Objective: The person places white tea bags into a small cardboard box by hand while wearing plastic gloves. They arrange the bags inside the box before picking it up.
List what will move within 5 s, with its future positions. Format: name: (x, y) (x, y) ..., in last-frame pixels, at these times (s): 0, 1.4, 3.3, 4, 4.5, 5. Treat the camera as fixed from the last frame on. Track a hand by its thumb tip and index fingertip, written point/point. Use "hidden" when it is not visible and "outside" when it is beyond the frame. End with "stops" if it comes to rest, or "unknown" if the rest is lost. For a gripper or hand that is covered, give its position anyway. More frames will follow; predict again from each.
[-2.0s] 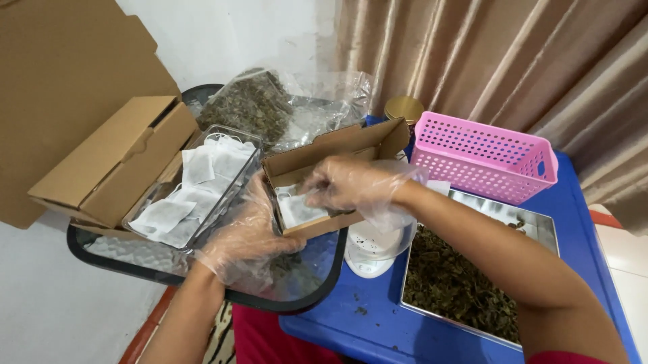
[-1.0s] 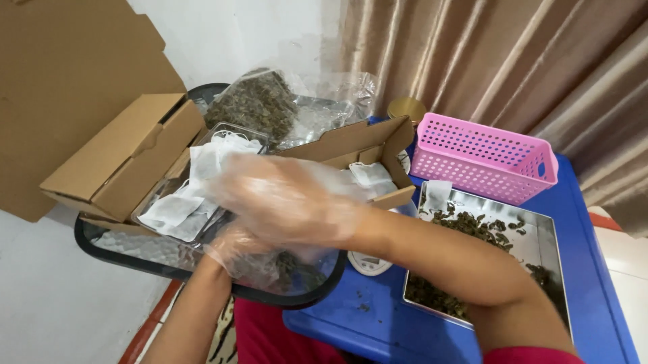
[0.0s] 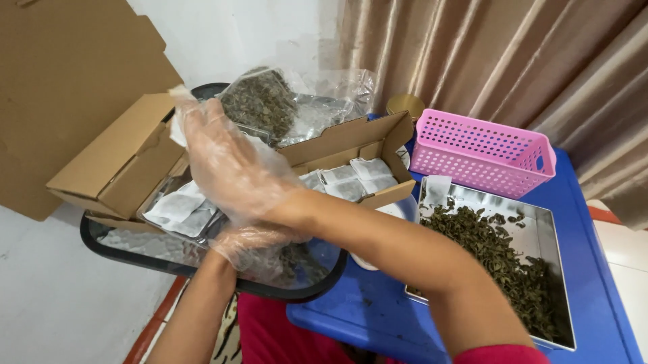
open small cardboard box: (346, 167) (341, 178) (358, 168) (356, 168) (355, 170) (337, 198)
white tea bag: (181, 119) (339, 193) (354, 197) stops
white tea bags: hidden hidden hidden hidden (209, 136) (206, 103)
left hand: (302, 235)/(295, 164) (306, 246)/(286, 177) (307, 243)/(296, 217) (325, 242)/(288, 217) (318, 242)/(290, 214) (315, 242)/(272, 171)
right hand: (206, 150)/(195, 115) (350, 200)/(339, 201) (221, 158)/(224, 153) (225, 148)/(233, 154) (221, 159)/(230, 154) (202, 106)/(211, 123)

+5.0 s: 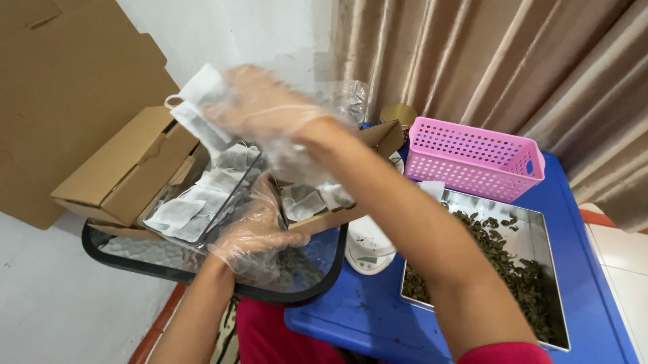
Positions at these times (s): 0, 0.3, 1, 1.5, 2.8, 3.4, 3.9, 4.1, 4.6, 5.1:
open small cardboard box: (329, 197) (339, 189) (336, 179) (333, 178) (336, 179) (335, 179) (322, 175) (328, 211) (345, 169) (344, 171)
white tea bags: (202, 106) (329, 141) (361, 180) (362, 177) (350, 183) (342, 186) (338, 192) (338, 190) (340, 184) (340, 184)
left hand: (308, 239)/(267, 173) (303, 240)/(276, 172) (303, 242)/(278, 174) (304, 243)/(281, 177) (298, 245)/(279, 181) (301, 244)/(277, 180) (301, 243)/(280, 178) (306, 240)/(283, 180) (323, 236)/(296, 212) (319, 242)/(299, 216)
right hand: (199, 110)/(207, 125) (335, 154)/(329, 144) (372, 184)/(378, 191) (377, 175)/(372, 177) (365, 183)/(360, 187) (367, 177)/(356, 184) (341, 182)/(333, 186) (314, 176)/(310, 183) (200, 154)/(197, 160) (172, 225)/(191, 201)

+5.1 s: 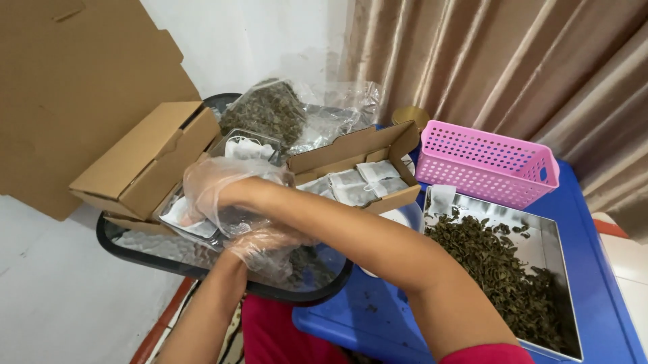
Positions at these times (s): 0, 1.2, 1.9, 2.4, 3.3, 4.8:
left hand: (328, 242)/(307, 216) (312, 244)/(288, 173) (311, 243)/(291, 176) (308, 244)/(290, 179) (280, 211)/(321, 216) (309, 247)/(283, 176)
right hand: (182, 221)/(201, 198) (320, 208)/(324, 201) (329, 208)/(308, 208) (329, 213)/(312, 215) (210, 194)/(222, 191) (310, 192)/(312, 188)

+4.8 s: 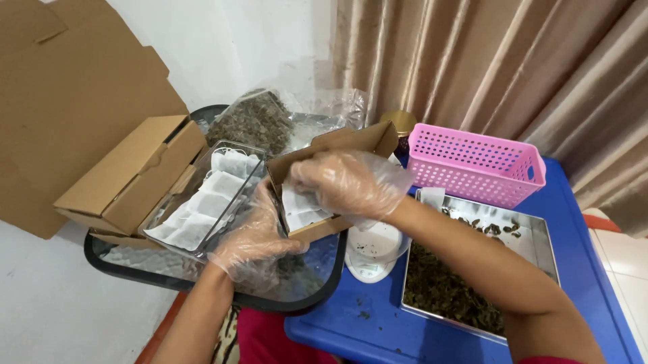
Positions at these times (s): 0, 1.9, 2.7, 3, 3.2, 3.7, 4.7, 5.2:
open small cardboard box: (332, 184) (341, 168) (338, 170) (336, 169) (338, 168) (340, 172) (325, 183) (329, 181)
white tea bag: (301, 198) hidden (279, 188) stops
white tea bag: hidden hidden hidden hidden (182, 218) (184, 212) (334, 187) (334, 174)
left hand: (299, 253)/(272, 183) (267, 204)/(303, 210) (238, 241)/(256, 203) (269, 243)/(273, 194) (288, 243)/(281, 194) (317, 241)/(289, 211) (299, 245)/(266, 175) (300, 243)/(273, 177)
right hand: (296, 197)/(298, 194) (220, 193)/(217, 203) (189, 240)/(183, 217) (192, 243)/(194, 213) (190, 239)/(188, 214) (184, 224)/(188, 198) (326, 185)/(327, 191) (351, 174)/(355, 166)

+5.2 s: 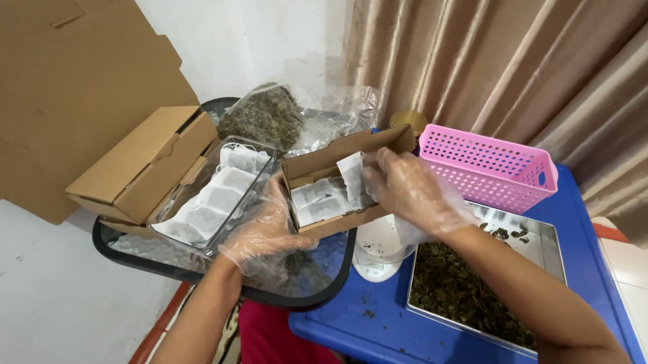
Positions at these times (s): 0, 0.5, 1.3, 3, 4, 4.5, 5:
open small cardboard box: (344, 184) (345, 185) (343, 181) (364, 178) (341, 179) stops
white tea bag: (351, 177) (343, 172) (350, 194) hidden (354, 198) (354, 198) hidden
white tea bag: hidden hidden hidden (210, 144) (344, 177) (338, 178) (349, 186)
left hand: (313, 246)/(287, 177) (314, 247)/(289, 175) (307, 248)/(287, 180) (320, 250)/(289, 235) (315, 250)/(285, 172) (315, 248)/(284, 174) (312, 251)/(283, 181)
right hand: (369, 177)/(373, 169) (350, 172)/(356, 156) (359, 194)/(355, 195) (302, 167)/(243, 154) (353, 176)/(347, 172) (362, 193)/(353, 197) (357, 191)/(350, 188)

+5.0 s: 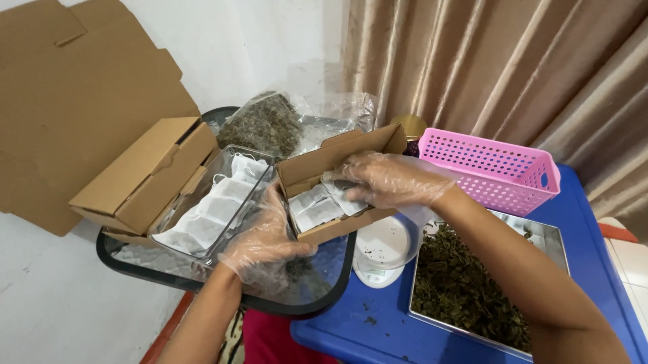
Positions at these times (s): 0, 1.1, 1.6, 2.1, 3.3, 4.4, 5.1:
open small cardboard box: (337, 182) (358, 176) (353, 177) (355, 175) (336, 191) (343, 187) (343, 188)
white tea bag: hidden hidden hidden (216, 124) (345, 171) (375, 174) (380, 179)
left hand: (311, 258)/(282, 189) (317, 260)/(298, 227) (321, 251)/(306, 228) (315, 260)/(287, 222) (315, 253)/(278, 182) (313, 252)/(285, 184) (311, 254)/(287, 189)
right hand: (352, 197)/(346, 193) (224, 165)/(222, 170) (234, 161)/(237, 154) (238, 149)/(231, 148) (352, 179)/(346, 170) (408, 177)/(398, 172) (383, 167)/(386, 167)

